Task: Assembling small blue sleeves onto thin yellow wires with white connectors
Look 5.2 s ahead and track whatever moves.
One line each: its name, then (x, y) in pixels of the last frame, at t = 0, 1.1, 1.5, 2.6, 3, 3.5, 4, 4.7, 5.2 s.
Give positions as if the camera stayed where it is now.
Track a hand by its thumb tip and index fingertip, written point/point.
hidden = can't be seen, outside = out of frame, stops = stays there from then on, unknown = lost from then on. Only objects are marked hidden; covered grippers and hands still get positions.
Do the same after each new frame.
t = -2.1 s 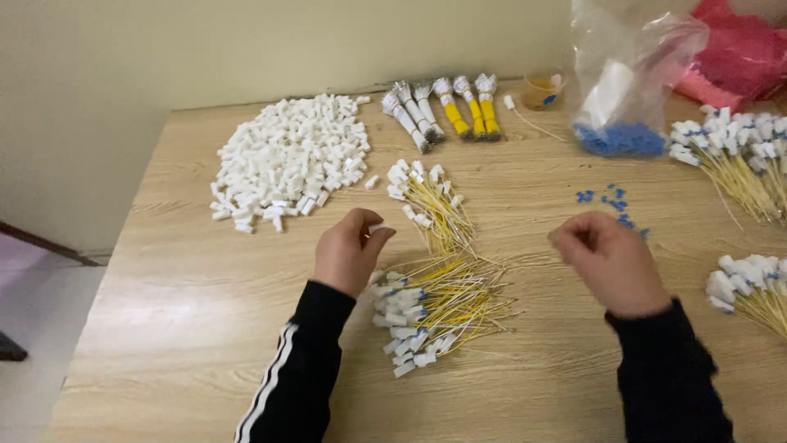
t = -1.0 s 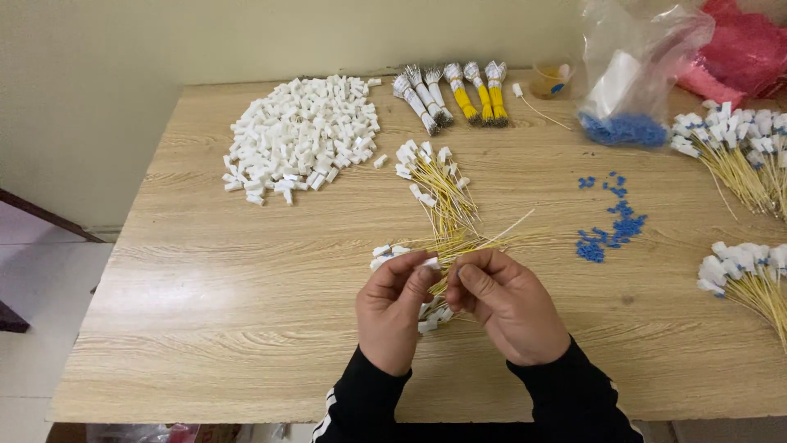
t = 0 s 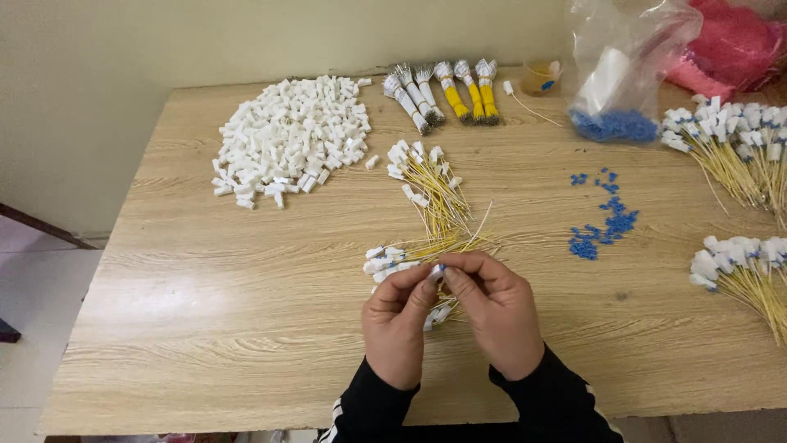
yellow wire with white connector: (419, 199) (419, 199) (420, 205) (396, 252) (431, 270) (444, 276) (440, 274) (424, 263) hidden
small blue sleeve: hidden hidden hidden (514, 237) (490, 250) (452, 271) (447, 269) hidden hidden
left hand: (432, 286)/(429, 271) (406, 209)/(409, 196) (419, 215)/(414, 202) (385, 262)/(389, 251) (429, 283)/(427, 263) (439, 291)/(439, 273) (431, 285)/(433, 267) (411, 272)/(418, 265) (399, 205)/(405, 192)
right hand: (448, 274)/(440, 262) (562, 256)/(561, 236) (600, 261)/(605, 252) (521, 236)/(524, 238) (452, 280)/(445, 267) (460, 274)/(457, 263) (456, 274)/(449, 267) (476, 255)/(471, 239) (563, 229)/(570, 230)

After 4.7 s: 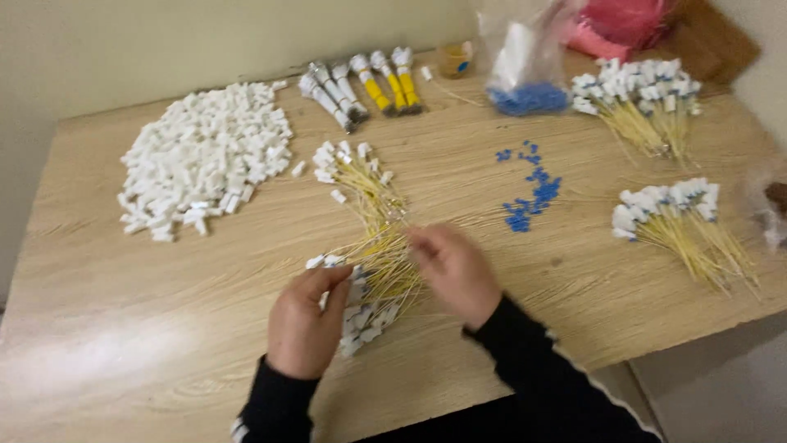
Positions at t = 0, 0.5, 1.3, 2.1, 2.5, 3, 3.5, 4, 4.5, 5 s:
bunch of yellow wires with plain white connectors: (359, 182) (359, 182) (359, 182) (359, 182) (359, 182) (359, 182) (359, 182) (359, 182) (359, 182) (345, 172)
yellow wire with white connector: (338, 196) (336, 197) (307, 241) (363, 274) (366, 272) (377, 272) (373, 275) (353, 255) hidden hidden
small blue sleeve: hidden hidden hidden hidden (388, 266) (385, 263) (378, 266) (358, 253) hidden hidden
left hand: (346, 282)/(353, 273) (332, 210)/(336, 194) (305, 242)/(308, 233) (364, 288)/(357, 268) (370, 285)/(362, 270) (378, 291)/(369, 274) (374, 292)/(368, 279) (356, 265)/(351, 250) (369, 270)/(333, 232) (407, 328)/(368, 258)
right hand: (411, 251)/(404, 235) (496, 206)/(503, 205) (502, 206)/(508, 208) (387, 273)/(381, 265) (393, 272)/(390, 262) (389, 270)/(390, 260) (384, 275)/(377, 268) (401, 269)/(388, 249) (434, 311)/(423, 282) (352, 218)/(370, 181)

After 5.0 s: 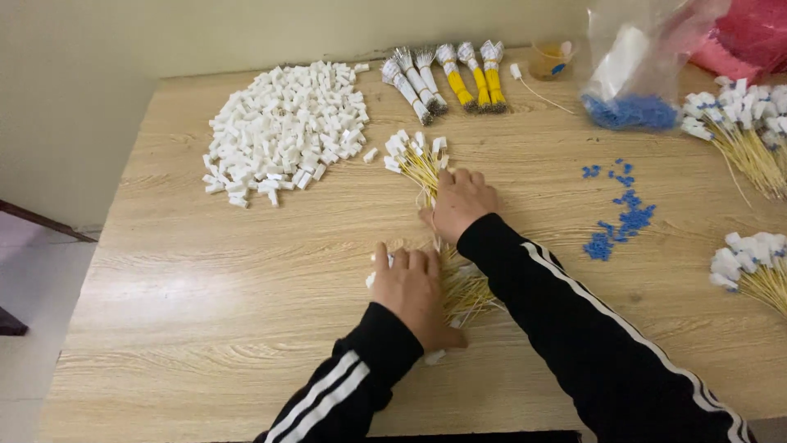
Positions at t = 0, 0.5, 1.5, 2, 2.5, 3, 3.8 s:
bunch of yellow wires with plain white connectors: (422, 164) (423, 140) (424, 159) (450, 142) stops
bunch of yellow wires with blue-sleeved connectors: (453, 289) (443, 281) (447, 273) (422, 281) (411, 281) stops
left hand: (466, 336)/(435, 256) (441, 317)/(440, 268) (441, 286)/(455, 264) (409, 293)/(380, 230) (371, 285)/(357, 249) (371, 298)/(372, 278) (371, 310)/(354, 278)
right hand: (422, 212)/(445, 177) (456, 161)/(443, 135) (448, 206)/(444, 175) (470, 262)/(449, 212) (429, 302)/(428, 261) (441, 287)/(429, 267) (441, 311)/(434, 243)

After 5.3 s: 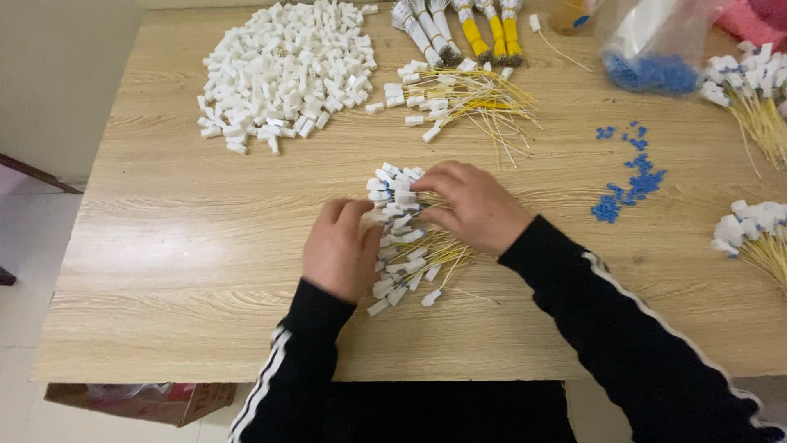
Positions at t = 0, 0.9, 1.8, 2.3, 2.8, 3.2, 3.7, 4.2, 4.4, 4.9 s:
bunch of yellow wires with blue-sleeved connectors: (414, 234) (426, 225) (404, 233) (474, 223) outside outside outside stops
yellow wire with blue-sleeved white connector: hidden hidden hidden (389, 188) (389, 188) (389, 188) (389, 188) (440, 220) (574, 191) hidden
left hand: (377, 229)/(368, 207) (396, 276)/(352, 225) (399, 227)/(370, 180) unknown
right hand: (419, 214)/(413, 192) (455, 289)/(442, 186) (435, 239)/(439, 235) (517, 251)/(515, 231) outside outside (572, 240)/(565, 209) (459, 231)/(456, 222) (609, 226)/(609, 207) outside

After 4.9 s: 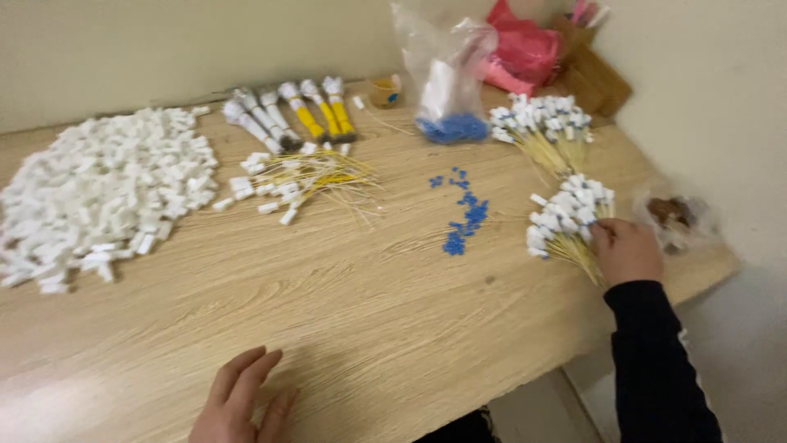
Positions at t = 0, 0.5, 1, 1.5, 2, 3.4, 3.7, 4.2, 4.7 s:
bunch of yellow wires with plain white connectors: (305, 176) (294, 183) (271, 201) (276, 289) stops
yellow wire with white connector: hidden hidden hidden (291, 333) (296, 329) (287, 357) (279, 357) (288, 357) (307, 363)
left hand: (287, 394)/(279, 355) (306, 398)/(291, 361) (302, 392)/(288, 359) (286, 387)/(278, 350) (304, 334)/(287, 330) (270, 368)/(283, 349) (263, 367)/(269, 347) (286, 369)/(282, 344) (314, 379)/(305, 357)
right hand: (598, 230)/(602, 224) (331, 217)/(321, 191) (299, 221)/(284, 195) (370, 248)/(357, 223) (460, 270)/(463, 266) (329, 347)/(319, 335) (338, 347)/(326, 344) (338, 360)/(326, 351) (329, 352)/(326, 341)

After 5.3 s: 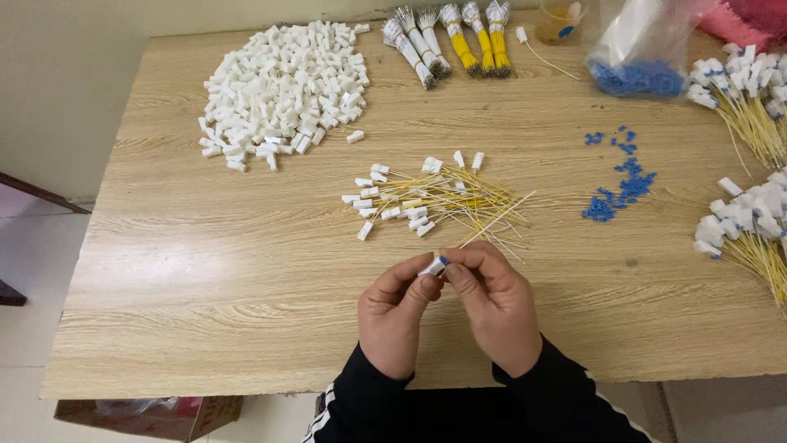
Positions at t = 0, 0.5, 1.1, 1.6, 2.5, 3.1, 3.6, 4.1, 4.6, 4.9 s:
yellow wire with white connector: (434, 267) (432, 268) (415, 284) (410, 302) (410, 302) hidden hidden hidden hidden hidden
small blue sleeve: (444, 261) (438, 264) (419, 287) (420, 301) (420, 301) hidden hidden hidden hidden hidden
yellow wire with white connector: (365, 230) (365, 230) (365, 230) (378, 219) (415, 251) (426, 254) (433, 260) stops
left hand: (434, 281)/(431, 259) (422, 277)/(426, 261) (410, 288)/(413, 277) (374, 232)/(359, 217) (407, 265)/(409, 245) (429, 269)/(428, 246) (439, 275)/(435, 253) (428, 269)/(431, 251) (429, 269)/(430, 253) (422, 267)/(425, 254)
right hand: (453, 268)/(443, 258) (445, 275)/(437, 263) (474, 242)/(470, 229) (455, 206)/(453, 191) (579, 215)/(579, 214) (459, 244)/(460, 239) (451, 249)/(446, 247) (453, 256)/(440, 251) (449, 261)/(437, 260) (462, 258)/(453, 251)

